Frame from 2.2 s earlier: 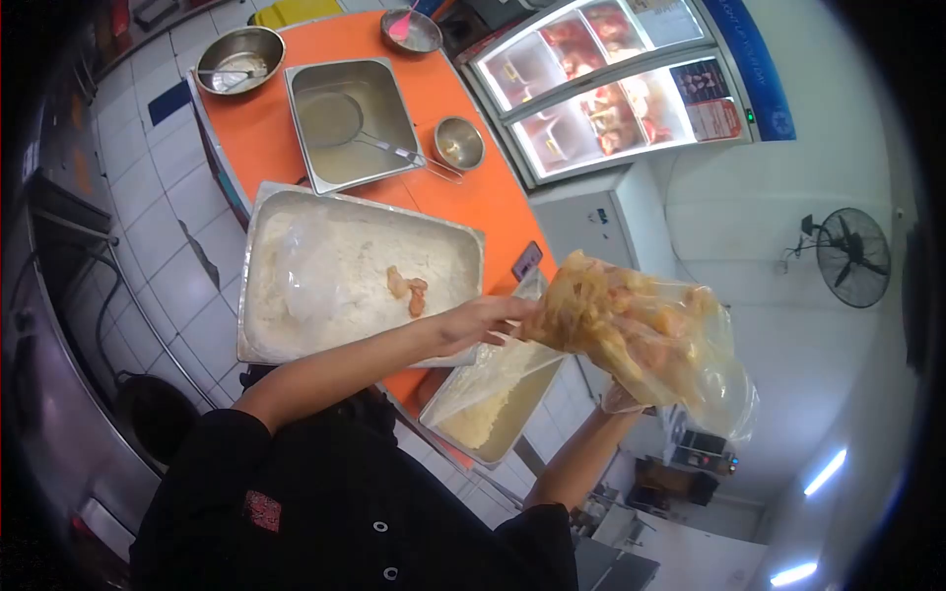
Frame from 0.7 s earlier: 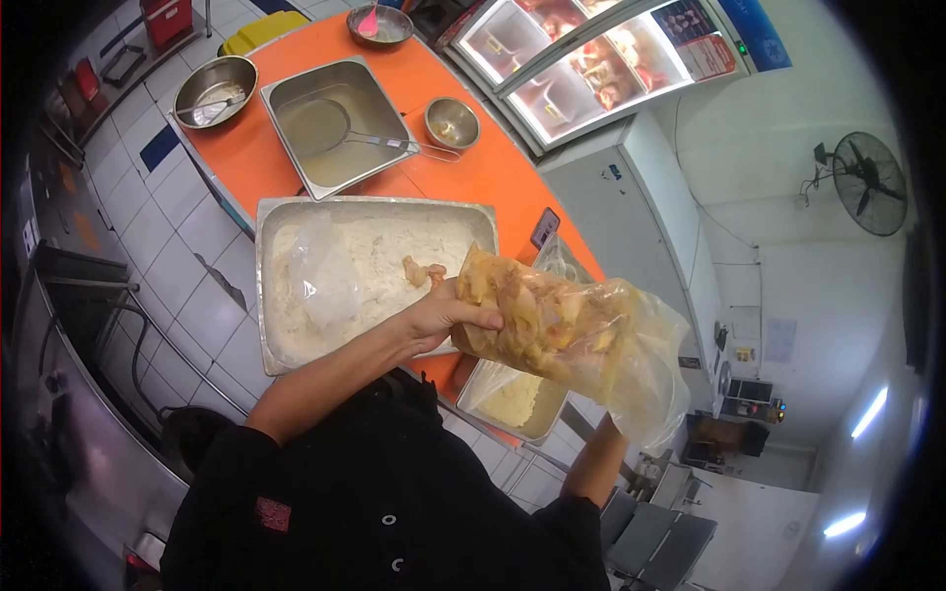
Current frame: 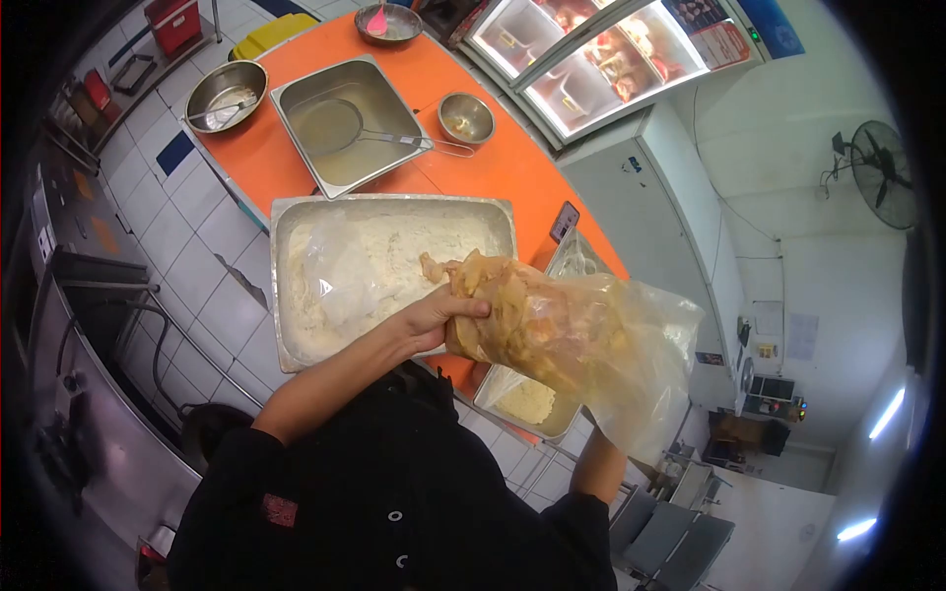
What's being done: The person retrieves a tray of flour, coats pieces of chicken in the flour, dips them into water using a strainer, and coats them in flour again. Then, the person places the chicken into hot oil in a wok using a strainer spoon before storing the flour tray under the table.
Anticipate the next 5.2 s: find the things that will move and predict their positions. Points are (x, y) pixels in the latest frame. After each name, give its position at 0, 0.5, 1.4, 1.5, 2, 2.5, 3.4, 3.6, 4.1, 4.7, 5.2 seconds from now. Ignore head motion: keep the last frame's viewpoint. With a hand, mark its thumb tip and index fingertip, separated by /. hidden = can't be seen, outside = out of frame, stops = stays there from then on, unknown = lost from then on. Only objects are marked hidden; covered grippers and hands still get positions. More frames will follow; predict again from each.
clear plastic chicken bag: (569, 334) (545, 306) (367, 183) (354, 181) (335, 201) (378, 208) (380, 285) (462, 231) (469, 233) (364, 175) (315, 190)
small steel bowl: (466, 118) (466, 118) (466, 118) (466, 118) (469, 116) (478, 151) (474, 159) stops
handful of raw chicken pieces: hidden hidden (582, 122) (545, 108) (472, 115) (484, 144) (483, 156) (483, 156) (483, 156) (483, 156) hidden
handful of raw chicken pieces: hidden hidden hidden hidden hidden hidden hidden hidden (486, 236) (545, 141) (481, 158)
left hand: (492, 308)/(506, 278) (476, 287)/(504, 305) (402, 203)/(425, 208) (391, 204)/(413, 209) (374, 206)/(397, 213) (383, 189)/(421, 200) (413, 234)/(443, 247) (421, 241)/(448, 254) (440, 253)/(454, 270) (403, 214)/(428, 224) (368, 222)/(383, 237)
right hand: (621, 312)/(603, 296) (570, 321)/(570, 312) (570, 126)/(569, 116) (533, 105)/(530, 102) (490, 121)/(496, 123) (509, 162)/(519, 169) (531, 283)/(522, 253) (518, 240)/(504, 214) (487, 257)/(478, 239) (543, 142)/(539, 126) (486, 146)/(485, 150)

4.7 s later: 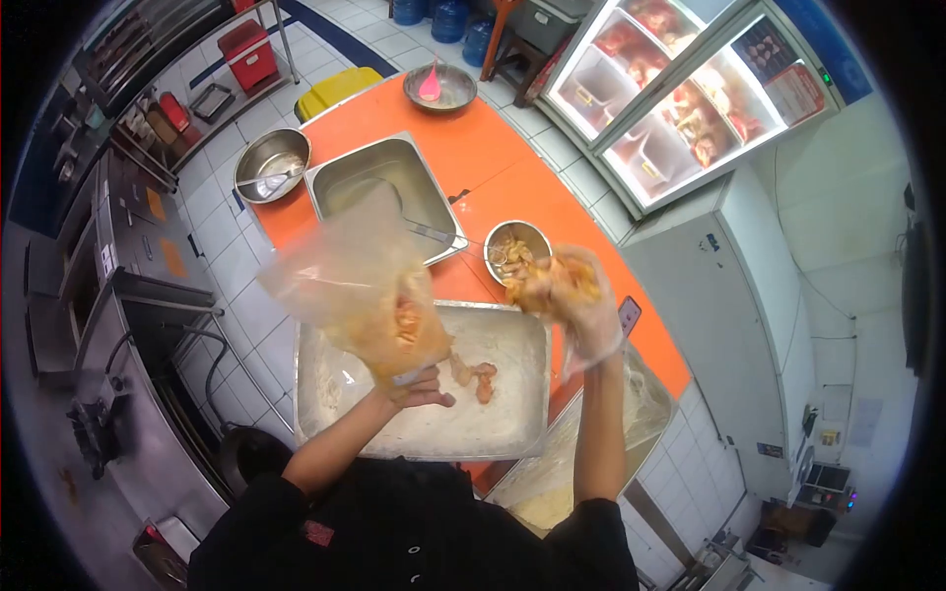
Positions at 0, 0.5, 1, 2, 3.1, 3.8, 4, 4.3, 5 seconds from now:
clear plastic chicken bag: (367, 295) (318, 308) (352, 299) (473, 367) (449, 375) (438, 386) (434, 390) (457, 402) (430, 405)
handful of raw chicken pieces: (551, 284) (523, 258) (516, 261) stops
handful of raw chicken pieces: hidden hidden hidden hidden hidden hidden hidden (456, 399) (497, 403)
left hand: (407, 337)/(428, 354) (370, 343)/(383, 361) (389, 347)/(409, 365) (442, 362)/(425, 328) (418, 368)/(400, 332) (417, 381)/(403, 349) (413, 380)/(399, 349) (385, 380)/(386, 347) (415, 391)/(445, 383)
right hand: (547, 287)/(551, 258) (529, 243)/(531, 245) (561, 238)/(555, 235) (493, 372)/(491, 341) (447, 396)/(440, 373) (439, 405)/(433, 379) (440, 408)/(435, 381) (492, 417)/(487, 389) (480, 424)/(492, 372)

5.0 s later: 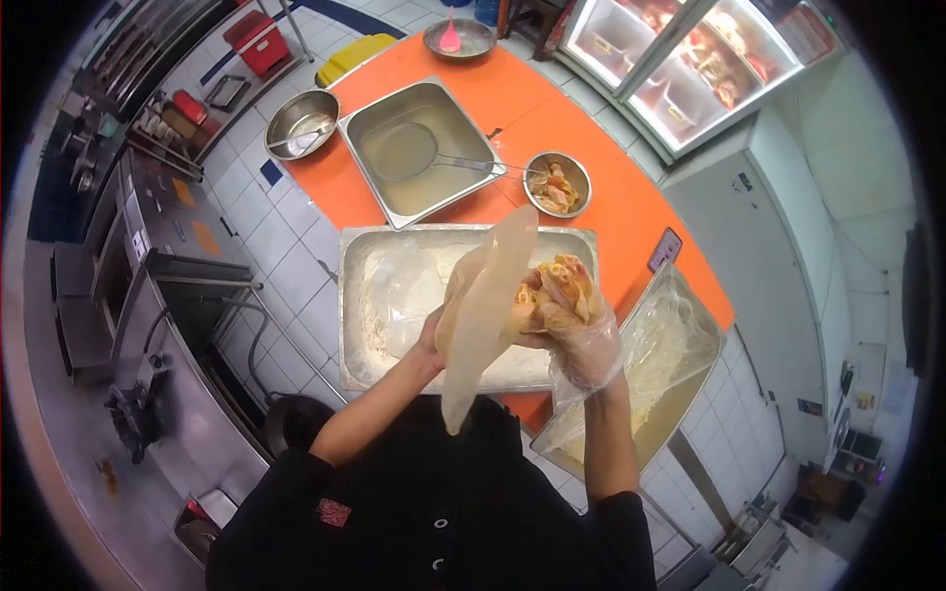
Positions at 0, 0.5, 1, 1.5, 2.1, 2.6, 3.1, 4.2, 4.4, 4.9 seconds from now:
clear plastic chicken bag: (485, 310) (417, 315) (410, 311) (384, 319) (376, 324) (393, 340) (499, 332) (493, 353) (427, 340) (413, 331)
handful of raw chicken pieces: (556, 291) (530, 295) (477, 306) (594, 289) (579, 299) (536, 296) stops
handful of raw chicken pieces: hidden hidden hidden hidden hidden hidden hidden (560, 350) (549, 366) (496, 310)
left hand: (467, 305)/(497, 299) (446, 298)/(477, 288) (439, 295)/(485, 295) (410, 289)/(457, 291) (395, 295)/(441, 292) (415, 318)/(439, 300) (452, 306)/(463, 285) (441, 318)/(472, 315) (469, 344)/(467, 316) (442, 305)/(440, 291)
right hand: (541, 306)/(548, 260) (550, 323)/(537, 275) (470, 355)/(477, 304) (590, 307)/(598, 281) (574, 316)/(577, 296) (603, 309)/(605, 287) (540, 351)/(540, 328) (540, 369)/(542, 334) (586, 376)/(594, 351) (562, 327)/(569, 302)

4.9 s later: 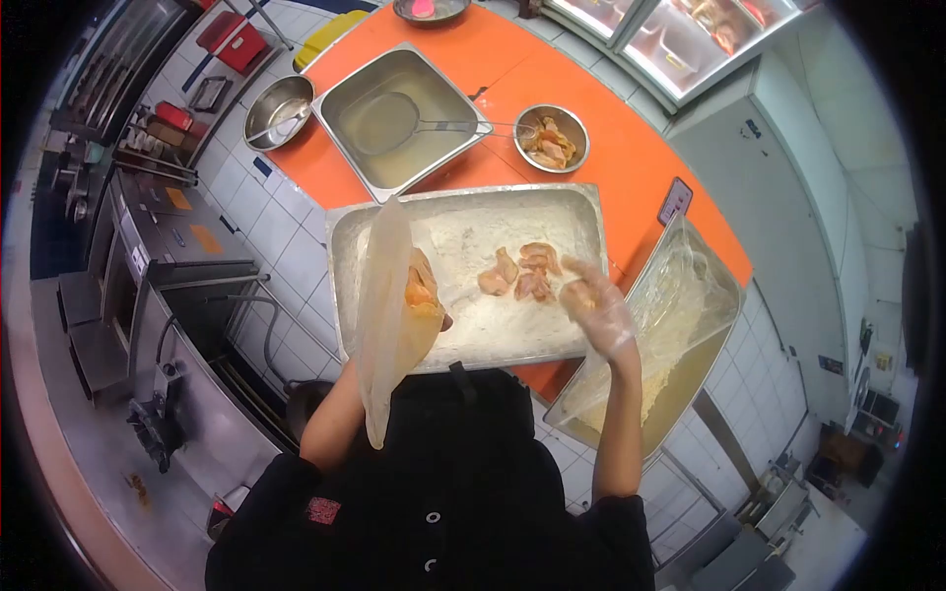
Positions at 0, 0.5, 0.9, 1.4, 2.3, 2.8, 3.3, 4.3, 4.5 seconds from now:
clear plastic chicken bag: (396, 313) (398, 285) (492, 209) (600, 186) (638, 122) (630, 141) (668, 138) (635, 108) (596, 107)
left hand: (422, 282)/(423, 265) (426, 292)/(426, 267) (434, 221)/(466, 217) (500, 189)/(520, 193) (640, 140)/(610, 103) (603, 146)/(607, 137) (640, 120)/(644, 118) (594, 87)/(594, 99) (598, 152)/(558, 141)
right hand: (563, 293)/(569, 265) (583, 167)/(608, 140) (568, 227)/(563, 193) (626, 222)/(634, 189) (627, 163)/(621, 148) (591, 168)/(598, 164) (628, 165)/(634, 163) (627, 177)/(601, 170) (611, 165)/(595, 158)

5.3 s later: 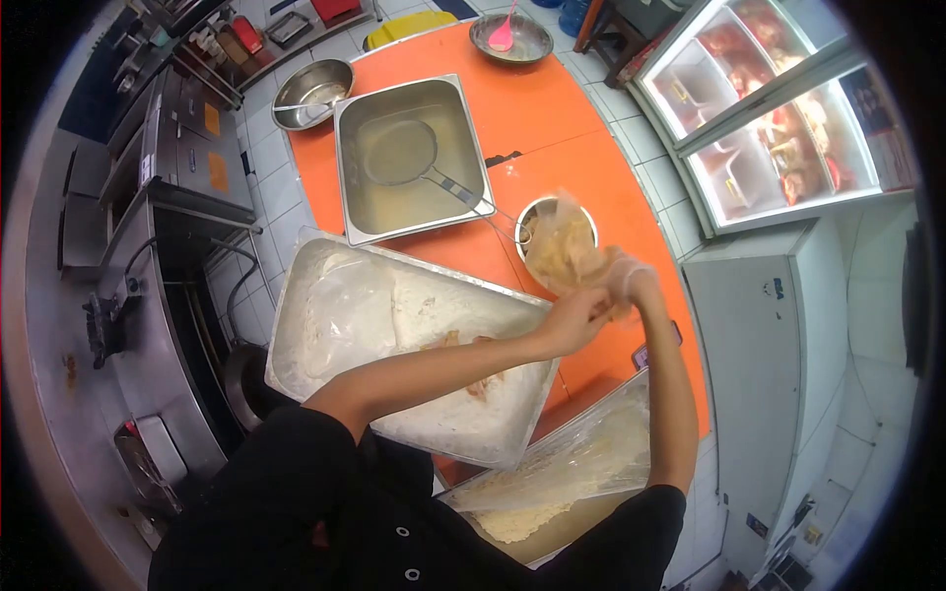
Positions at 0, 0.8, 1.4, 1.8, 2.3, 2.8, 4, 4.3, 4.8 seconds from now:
clear plastic chicken bag: (569, 251) (612, 239) (630, 259) (630, 259) (630, 259) (630, 259) (630, 259) (630, 259) (619, 299)
left hand: (604, 312)/(607, 299) (434, 284)/(434, 271) (357, 263)/(360, 251) (247, 277)/(250, 271) (231, 290)/(236, 283) (232, 296)/(239, 289) (210, 312)/(218, 304) (217, 295)/(225, 288) (188, 279)/(196, 275)
right hand: (591, 281)/(613, 253) (639, 256)/(641, 252) (597, 179)/(605, 167) (574, 199)/(575, 190) (548, 226)/(551, 206) (532, 224)/(536, 219) (544, 264)/(557, 249) (547, 267)/(559, 257) (634, 309)/(645, 308)

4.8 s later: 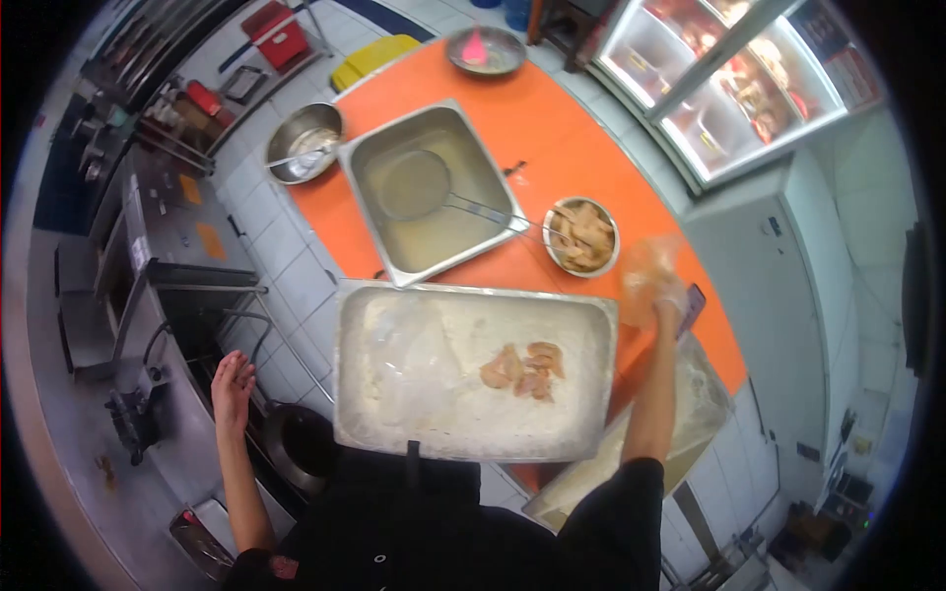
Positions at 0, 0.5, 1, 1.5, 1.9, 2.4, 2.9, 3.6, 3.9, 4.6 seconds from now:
clear plastic chicken bag: (647, 278) (570, 253) (312, 240) (264, 43) (285, 27) (321, 34) hidden hidden hidden hidden
yellow bin lid: (372, 61) (372, 61) (372, 61) (372, 61) (381, 64) (374, 23) (383, 65) (369, 64) stops
left hand: (231, 359)/(237, 353) (193, 256)/(206, 250) (172, 168)/(183, 165) (265, 63)/(275, 72) (361, 39)/(365, 46) (335, 9)/outside (359, 38)/(361, 44) (159, 329)/(155, 331) (238, 338)/(264, 327) (354, 335)/(376, 310)
right hand: (659, 282)/(668, 279) (617, 298)/(632, 289) (376, 288)/(408, 291) (292, 67)/(322, 68) (291, 50)/(300, 52) (333, 63)/(327, 64) (245, 74)/(261, 81) (179, 389)/(219, 423) (272, 482)/(306, 487) (476, 369)/(509, 369)

